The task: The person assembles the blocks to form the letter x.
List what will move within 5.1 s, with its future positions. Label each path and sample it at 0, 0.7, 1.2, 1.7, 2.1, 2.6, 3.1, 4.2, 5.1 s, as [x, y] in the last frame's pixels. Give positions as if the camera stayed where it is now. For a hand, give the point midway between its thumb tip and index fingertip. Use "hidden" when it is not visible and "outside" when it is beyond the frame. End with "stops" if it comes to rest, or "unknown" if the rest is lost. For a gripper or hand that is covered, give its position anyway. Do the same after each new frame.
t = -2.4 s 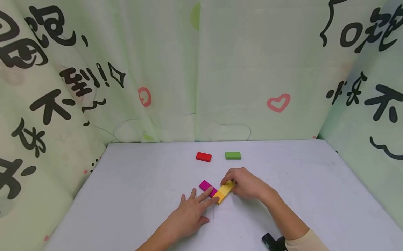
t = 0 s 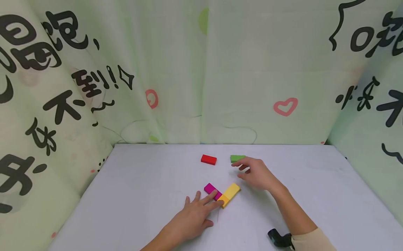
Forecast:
green block: [238, 159] [238, 159] [238, 159] [238, 159] [238, 159] [238, 159] [238, 159] [239, 162] [240, 168]
right hand: [240, 169] [245, 158] [246, 156] [245, 159] [243, 159] [242, 159] [242, 159] [243, 162] [245, 169]

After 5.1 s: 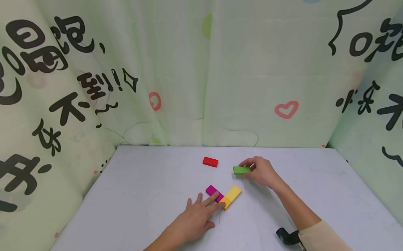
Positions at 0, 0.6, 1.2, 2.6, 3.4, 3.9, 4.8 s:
green block: [242, 170] [243, 177] [244, 184] [244, 203] [243, 209] [240, 210] [238, 211]
right hand: [246, 171] [248, 178] [248, 185] [249, 203] [248, 209] [244, 212] [242, 214]

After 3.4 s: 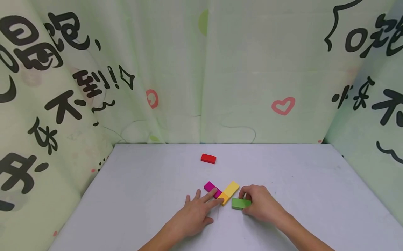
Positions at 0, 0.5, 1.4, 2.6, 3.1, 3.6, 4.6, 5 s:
green block: [241, 204] [238, 206] [236, 207] [235, 209] stops
right hand: [246, 204] [242, 207] [240, 210] [240, 211] [239, 211] [237, 209] [238, 202] [237, 204]

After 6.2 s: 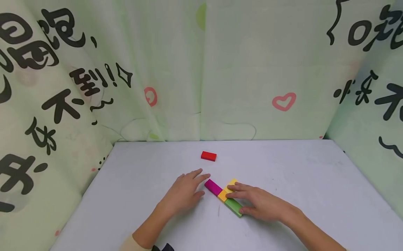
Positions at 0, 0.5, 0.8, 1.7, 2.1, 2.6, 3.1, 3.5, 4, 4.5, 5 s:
red block: [208, 156] [208, 156] [208, 156] [209, 157] [209, 156] [209, 157] [208, 158] [208, 160] [209, 164] [211, 173] [211, 179]
left hand: [212, 183] [210, 167] [210, 158] [217, 156] [217, 156] [218, 157] [217, 158] [218, 160] [219, 164] [221, 172] [221, 178]

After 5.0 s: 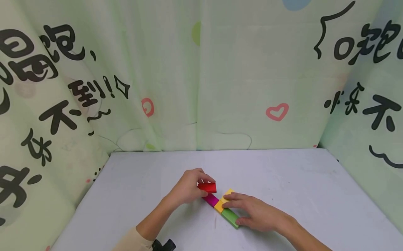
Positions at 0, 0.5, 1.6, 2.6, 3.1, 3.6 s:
red block: [207, 188] [207, 197] [208, 213] [210, 215] stops
left hand: [217, 187] [217, 196] [218, 212] [220, 215] stops

